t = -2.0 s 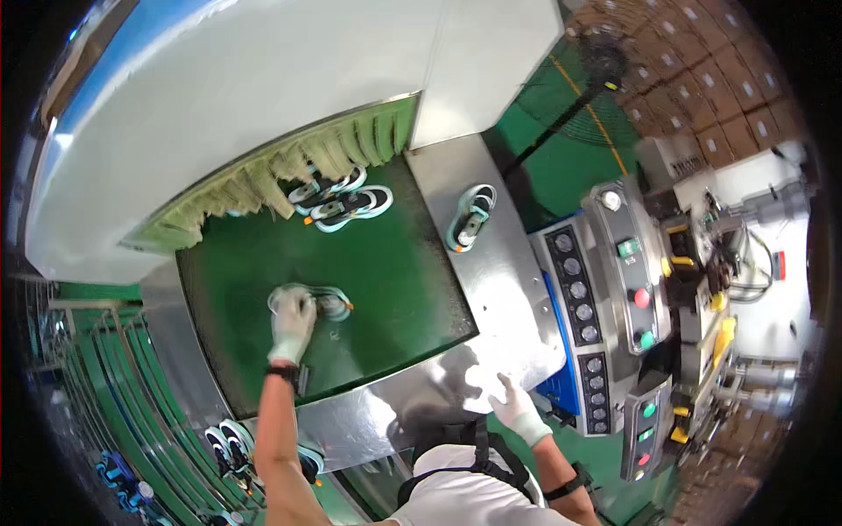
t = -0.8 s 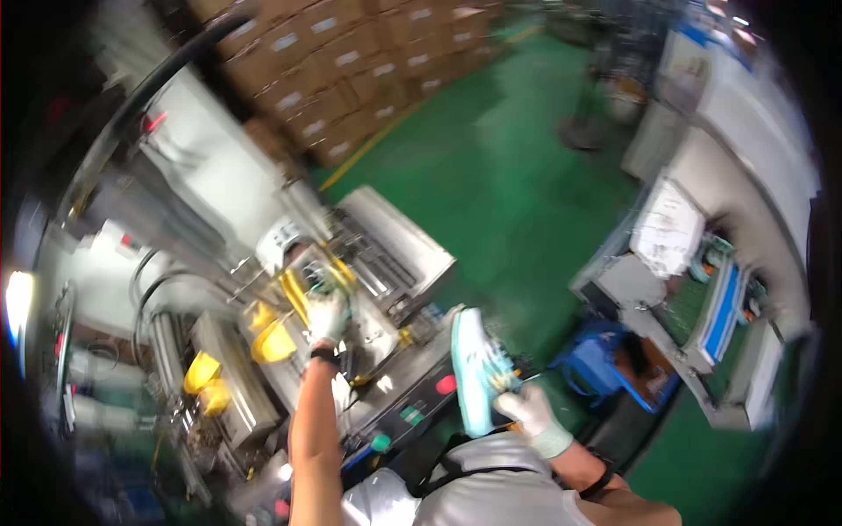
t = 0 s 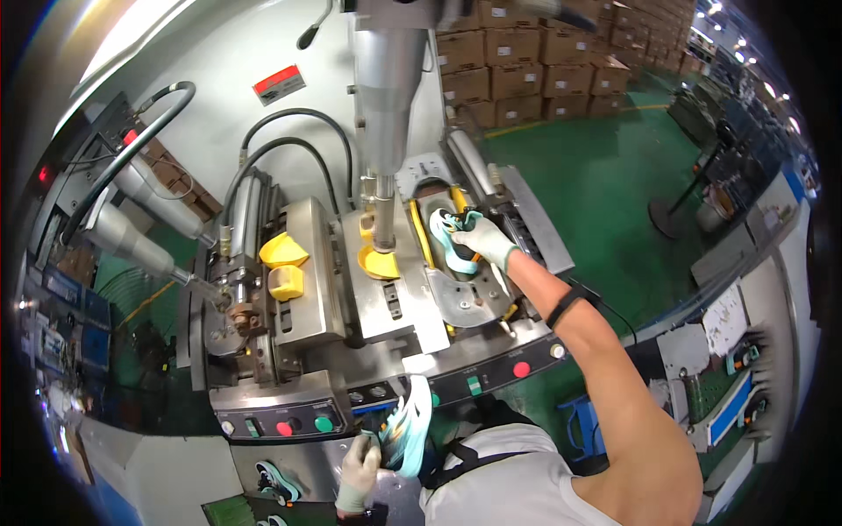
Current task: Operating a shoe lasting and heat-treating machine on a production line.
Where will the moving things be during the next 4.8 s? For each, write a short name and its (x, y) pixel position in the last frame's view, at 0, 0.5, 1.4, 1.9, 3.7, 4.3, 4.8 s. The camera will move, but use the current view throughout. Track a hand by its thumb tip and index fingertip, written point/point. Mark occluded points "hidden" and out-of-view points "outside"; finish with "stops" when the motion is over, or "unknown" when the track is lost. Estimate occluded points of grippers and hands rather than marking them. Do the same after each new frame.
black and turquoise sneaker: (454, 241) (455, 216) hidden hidden (420, 209) (420, 209) hidden
black and turquoise sneaker: (405, 427) (378, 474) stops
black and turquoise sneaker: hidden hidden outside outside (381, 378) (237, 338) (286, 272)
black and turquoise sneaker: hidden hidden hidden hidden (252, 301) (262, 457) (357, 507)
left hand: (374, 447)/(373, 442) (398, 483)/(377, 478) outside outside (241, 309)/(239, 309) (262, 477)/(256, 467) (379, 516)/(362, 519)
right hand: (452, 238)/(457, 229) (447, 236)/(459, 232) (520, 396)/(509, 373) (465, 454)/(463, 429) (397, 411)/(391, 372) (241, 321)/(243, 321) (274, 272)/(280, 269)

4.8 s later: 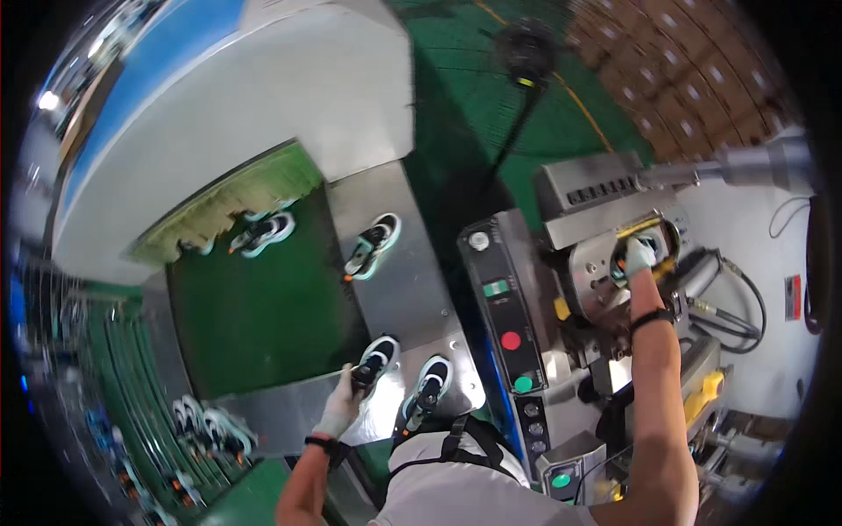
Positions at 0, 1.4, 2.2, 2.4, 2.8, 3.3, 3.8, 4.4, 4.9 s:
black and turquoise sneaker: (426, 392) (445, 415) outside outside outside stops
black and turquoise sneaker: (374, 364) (430, 387) outside outside outside stops
black and turquoise sneaker: (372, 246) (372, 246) (372, 246) (372, 246) (372, 246) (375, 247) (362, 181) (364, 192) (364, 192)
left hand: (365, 390)/(352, 364) (417, 397)/(420, 371) outside outside outside/(468, 525) (368, 274)/(354, 243) (364, 191)/(348, 169) (381, 441)/(376, 434) (364, 456)/(356, 452)
right hand: (632, 238)/(632, 242) (438, 410)/(461, 411) outside outside outside (420, 503)/(430, 505) (418, 523)/outside (426, 510)/(426, 511) (406, 513)/(404, 505)

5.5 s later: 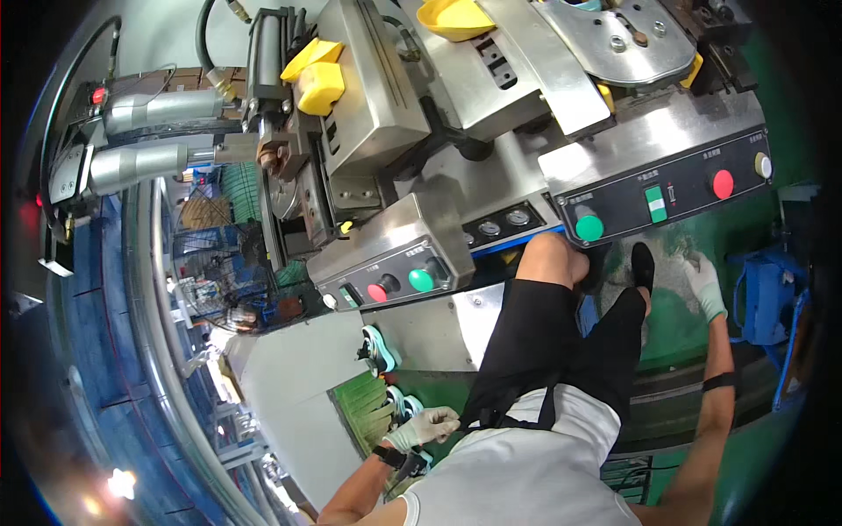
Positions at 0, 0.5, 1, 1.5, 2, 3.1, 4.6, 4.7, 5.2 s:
black and turquoise sneaker: outside outside outside outside outside outside (508, 368) (542, 386) hidden
black and turquoise sneaker: (413, 465) (413, 465) (444, 463) (433, 448) (441, 350) (720, 256) outside stops
left hand: (459, 425)/(458, 427) (466, 398)/(470, 396) (431, 463)/(430, 470) (423, 452)/(421, 453) (479, 382)/(475, 375) (439, 5)/outside (495, 362)/(498, 349) (531, 388)/(539, 377) (574, 434)/(602, 425)
right hand: (683, 264)/(687, 254) (670, 269)/(673, 260) (645, 259)/(652, 246) (614, 331)/(624, 305) (475, 382)/(484, 363) (713, 303)/(722, 260) (534, 392)/(566, 325) (538, 424)/(578, 376) unknown

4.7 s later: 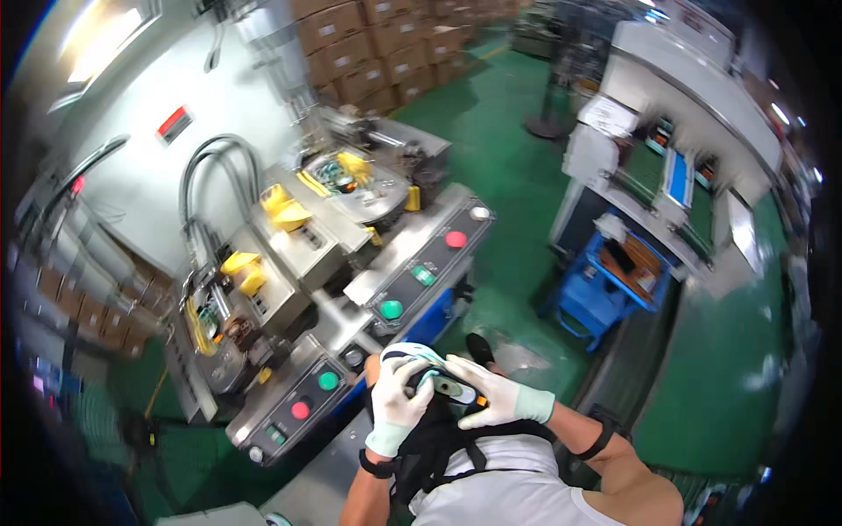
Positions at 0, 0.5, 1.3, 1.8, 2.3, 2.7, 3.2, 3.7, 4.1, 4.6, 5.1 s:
black and turquoise sneaker: (434, 375) (693, 234) hidden hidden hidden hidden hidden hidden hidden hidden hidden
black and turquoise sneaker: (208, 322) (208, 322) (208, 322) (208, 322) (208, 322) (228, 327) (205, 340) (307, 498) (321, 498) (322, 493) (356, 453)
black and turquoise sneaker: hidden hidden outside outside (331, 460) (422, 389) (387, 365) (222, 342) (237, 310) (236, 324) (236, 324)
left hand: (429, 380)/(425, 363) (499, 415)/(504, 388) outside outside (325, 478)/(313, 457) (229, 329)/(211, 324) (204, 346)/(190, 345) (348, 501)/(330, 503) (371, 497)/(350, 500) (367, 491)/(343, 493) (383, 459)/(365, 450)
right hand: (463, 417)/(450, 360) (691, 253)/(696, 249) (529, 323)/(536, 312) (393, 409)/(379, 390) (351, 463)/(334, 471) (425, 378)/(412, 371) (405, 380)/(401, 356) (218, 330)/(221, 328) (240, 320)/(247, 314) (292, 410)/(268, 371) (416, 452)/(389, 414)

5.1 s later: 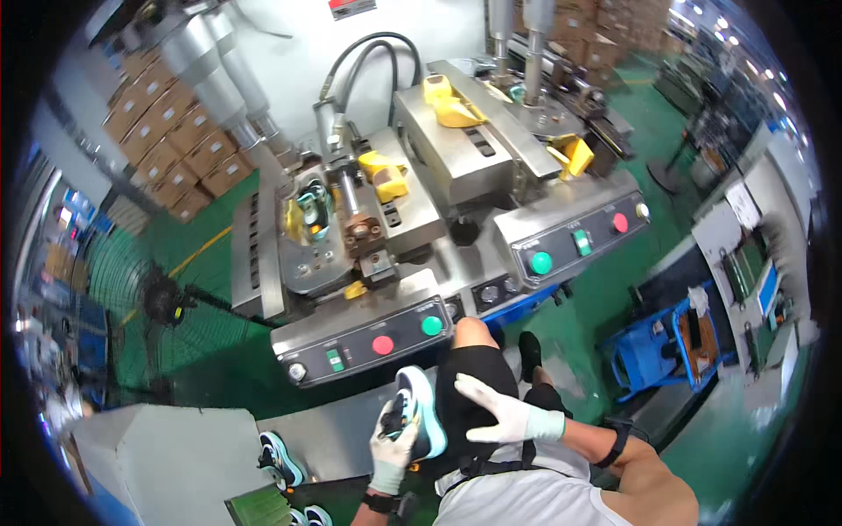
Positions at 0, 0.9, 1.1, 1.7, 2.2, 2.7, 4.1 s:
black and turquoise sneaker: (414, 414) (751, 268) hidden hidden hidden hidden (756, 238)
black and turquoise sneaker: outside outside outside outside outside outside (597, 340)
left hand: (415, 425)/(398, 407) (513, 410)/(513, 389) (448, 420)/(444, 412) outside outside outside (505, 151)/(498, 129)
right hand: (469, 434)/(458, 381) (736, 265)/(743, 263) (723, 277)/(728, 277) (534, 322)/(534, 299) (541, 301)/(539, 279) (530, 338)/(525, 313) (606, 367)/(585, 353)

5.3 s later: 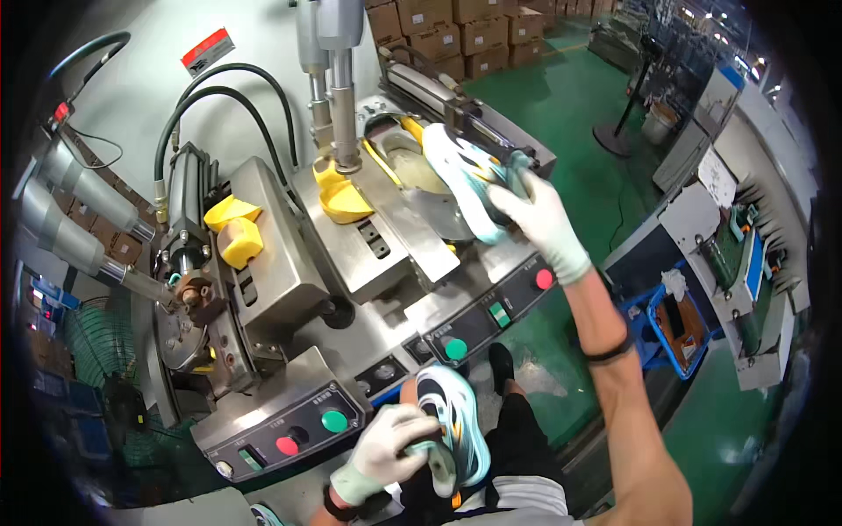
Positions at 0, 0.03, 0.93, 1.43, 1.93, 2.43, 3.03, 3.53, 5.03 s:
black and turquoise sneaker: (449, 430) (446, 442) (407, 464) (560, 430) (761, 306) hidden hidden hidden hidden
black and turquoise sneaker: hidden hidden hidden hidden hidden hidden hidden (180, 357) (289, 507)
black and turquoise sneaker: hidden hidden hidden hidden hidden hidden outside (323, 510) (242, 372)
black and turquoise sneaker: (474, 180) (455, 170) (423, 157) (423, 157) hidden hidden hidden hidden hidden
left hand: (421, 450)/(432, 427) (420, 457)/(430, 436) (391, 469)/(391, 455) (546, 455)/(576, 438) (542, 475)/(559, 459) outside/(350, 524) outside outside/(290, 504) (301, 515)/(279, 507)
right hand: (496, 195)/(501, 187) (475, 181)/(483, 173) (410, 370)/(411, 328) (527, 482)/(571, 435) (755, 316)/(761, 320) unknown

